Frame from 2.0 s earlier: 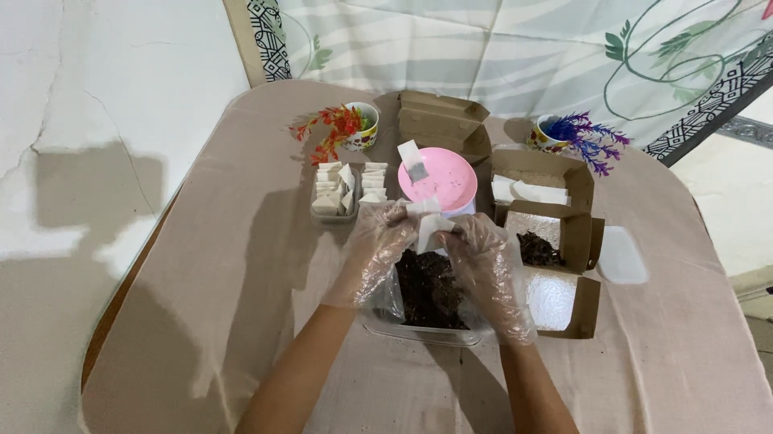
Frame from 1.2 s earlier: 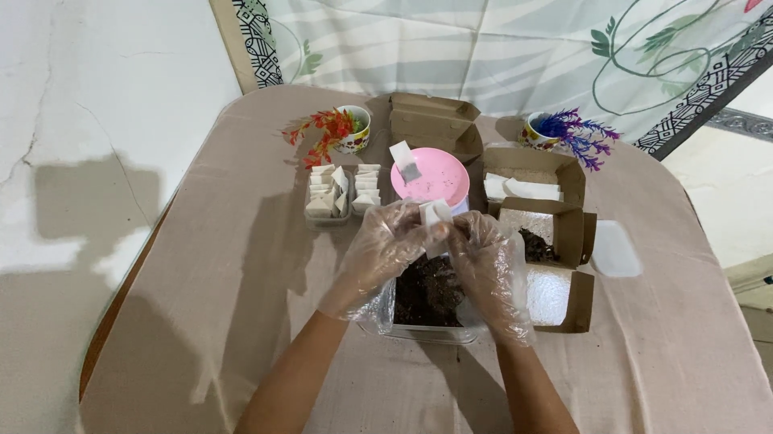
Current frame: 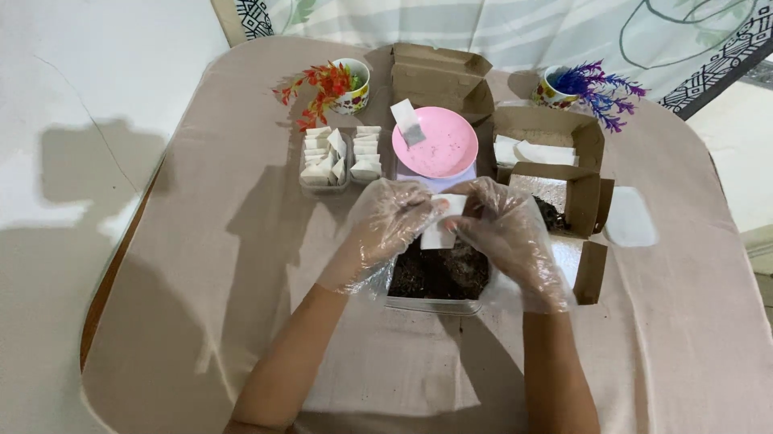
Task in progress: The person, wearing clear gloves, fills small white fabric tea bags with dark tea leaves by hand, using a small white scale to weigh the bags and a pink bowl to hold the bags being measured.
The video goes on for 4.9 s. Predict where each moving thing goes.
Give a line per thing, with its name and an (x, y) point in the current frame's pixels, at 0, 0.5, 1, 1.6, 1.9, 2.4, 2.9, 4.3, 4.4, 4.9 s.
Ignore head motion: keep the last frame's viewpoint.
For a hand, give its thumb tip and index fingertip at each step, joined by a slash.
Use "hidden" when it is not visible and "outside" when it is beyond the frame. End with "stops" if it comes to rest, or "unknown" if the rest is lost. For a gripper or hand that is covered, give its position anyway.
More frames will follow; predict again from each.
white fabric tea bag: (442, 221) (431, 200) stops
left hand: (445, 207)/(429, 220) (429, 192)/(423, 191) (425, 191)/(425, 188) stops
right hand: (439, 218)/(447, 195) (456, 228)/(444, 220) (448, 251)/(448, 242) (441, 242)/(441, 236) (455, 245)/(450, 236) (456, 258)/(449, 240) (419, 240)/(424, 235) (444, 250)/(444, 233) (431, 240)/(440, 229) (436, 268)/(446, 241)

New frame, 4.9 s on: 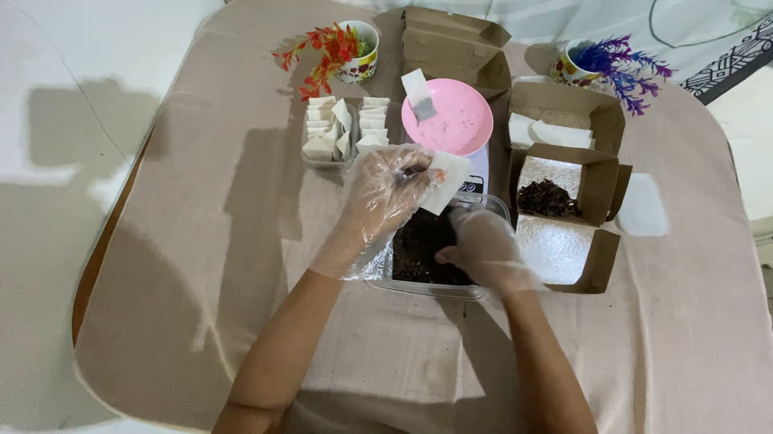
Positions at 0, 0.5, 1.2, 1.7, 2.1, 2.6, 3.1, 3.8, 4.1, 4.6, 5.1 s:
white fabric tea bag: (444, 183) (445, 183) (448, 182) (444, 182) (442, 180) (444, 183) (443, 184) (449, 192) (451, 213) (462, 208) (477, 188)
left hand: (439, 171)/(442, 171) (441, 172)/(437, 173) (437, 168)/(439, 172) (435, 171)/(436, 169) (437, 171)/(436, 171) (439, 171)/(439, 173) (435, 173)/(436, 175) (447, 181)/(444, 176) (447, 201)/(447, 196) (449, 207)/(444, 202) (477, 198)/(477, 189)
right hand: (442, 253)/(453, 226) (476, 243)/(472, 228) (471, 250)/(477, 242) (468, 245)/(466, 241) (447, 267)/(455, 224) (455, 249)/(458, 220) (466, 237)/(463, 218) (477, 237)/(469, 231) (481, 233)/(472, 208) (478, 205)/(483, 205) (478, 200)/(474, 193)

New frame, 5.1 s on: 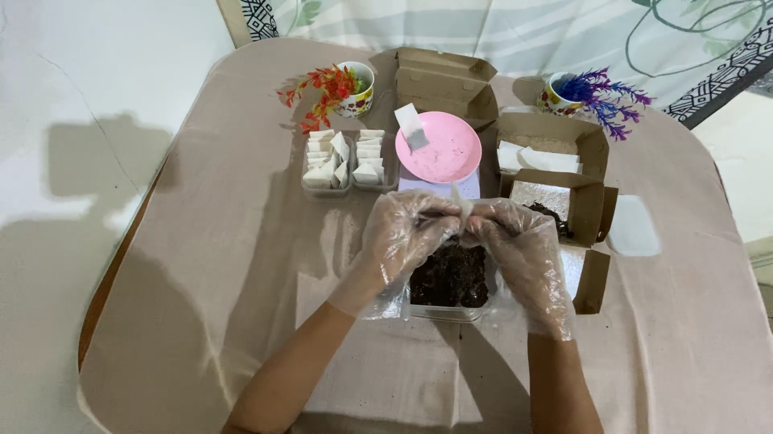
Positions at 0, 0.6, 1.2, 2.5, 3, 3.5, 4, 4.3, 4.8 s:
white fabric tea bag: (461, 210) (455, 210) (461, 212) (458, 228) (445, 231) (458, 216) (465, 216) (470, 214) (472, 216)
left hand: (462, 219)/(462, 210) (450, 219)/(449, 208) (453, 223)/(453, 206) (451, 220)/(456, 198) (449, 215)/(447, 215) (424, 216)/(419, 216) (450, 228)/(448, 223) (447, 217)/(453, 226) (451, 207)/(458, 209)
right hand: (463, 221)/(460, 214) (456, 228)/(455, 215) (459, 228)/(457, 221) (478, 232)/(472, 227) (462, 232)/(463, 226) (460, 222)/(474, 220) (448, 234)/(453, 222) (461, 223)/(469, 216) (459, 229)/(469, 215)

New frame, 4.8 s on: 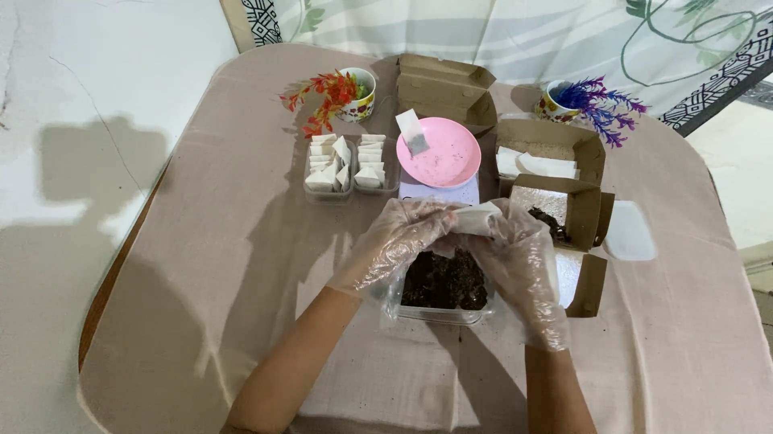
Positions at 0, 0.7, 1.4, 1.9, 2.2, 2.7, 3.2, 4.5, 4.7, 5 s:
white fabric tea bag: (472, 219) (466, 210) (446, 198) (445, 200) (445, 201) (445, 202) (445, 203) (455, 238) stops
left hand: (452, 210)/(458, 213) (429, 218)/(443, 203) (414, 203)/(433, 205) (399, 208)/(422, 198) (429, 220)/(432, 203) (414, 204)/(425, 194) (426, 207)/(428, 202) (435, 231)/(428, 239) (435, 231)/(424, 242) (440, 237)/(428, 243)
right hand: (460, 232)/(470, 218) (474, 225)/(478, 220) (474, 246)/(459, 236) (464, 263)/(459, 254) (452, 271)/(447, 251) (441, 267)/(439, 253) (447, 262)/(440, 257) (488, 249)/(471, 239) (488, 253)/(468, 242) (484, 253)/(476, 241)

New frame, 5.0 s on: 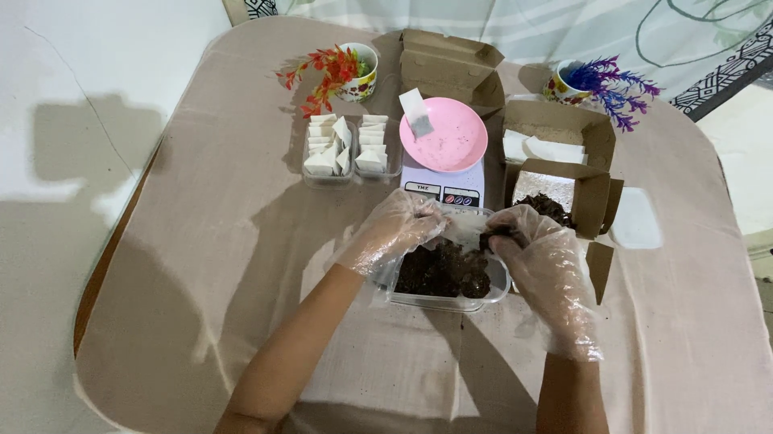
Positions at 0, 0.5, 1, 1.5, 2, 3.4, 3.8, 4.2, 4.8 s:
white fabric tea bag: (465, 228) (460, 222) (453, 200) (449, 194) (448, 192) (462, 223) (463, 225) (462, 221) (449, 192)
left hand: (445, 222)/(432, 228) (450, 205)/(445, 217) (432, 195)/(436, 196) (428, 185)/(433, 188) (423, 178)/(426, 186) (442, 216)/(448, 217) (443, 217)/(447, 212) (447, 220)/(452, 218) (439, 183)/(435, 188)
right hand: (491, 239)/(483, 226) (507, 228)/(500, 222) (471, 262)/(471, 243) (430, 245)/(440, 239) (429, 249)/(441, 243) (493, 236)/(479, 224) (492, 236)/(481, 225) (497, 222)/(496, 217) (465, 250)/(461, 244)

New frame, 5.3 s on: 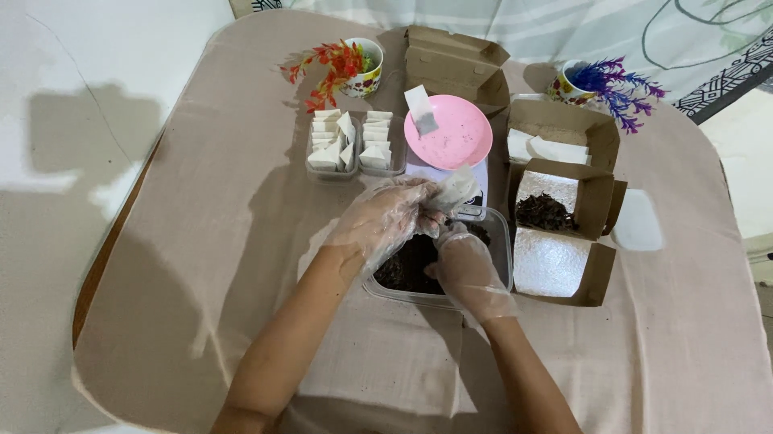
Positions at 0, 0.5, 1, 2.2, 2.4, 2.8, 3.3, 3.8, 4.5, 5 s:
white fabric tea bag: (453, 192) (449, 191) (449, 203) (467, 226) (461, 215) (454, 197) (453, 199) (464, 219) (463, 208) (476, 209)
left hand: (435, 188)/(443, 192) (430, 188)/(431, 190) (432, 196)/(433, 199) (446, 217)/(448, 218) (450, 212)/(453, 219) (431, 187)/(442, 193) (433, 195)/(437, 198) (452, 207)/(453, 203) (442, 196)/(449, 199) (439, 206)/(457, 209)
right hand: (443, 253)/(442, 245) (441, 247)/(439, 245) (473, 239)/(469, 229) (488, 234)/(488, 228) (501, 229)/(493, 222) (464, 252)/(461, 243) (450, 246)/(450, 242) (475, 228)/(484, 222) (473, 245)/(476, 230) (474, 225)/(479, 219)

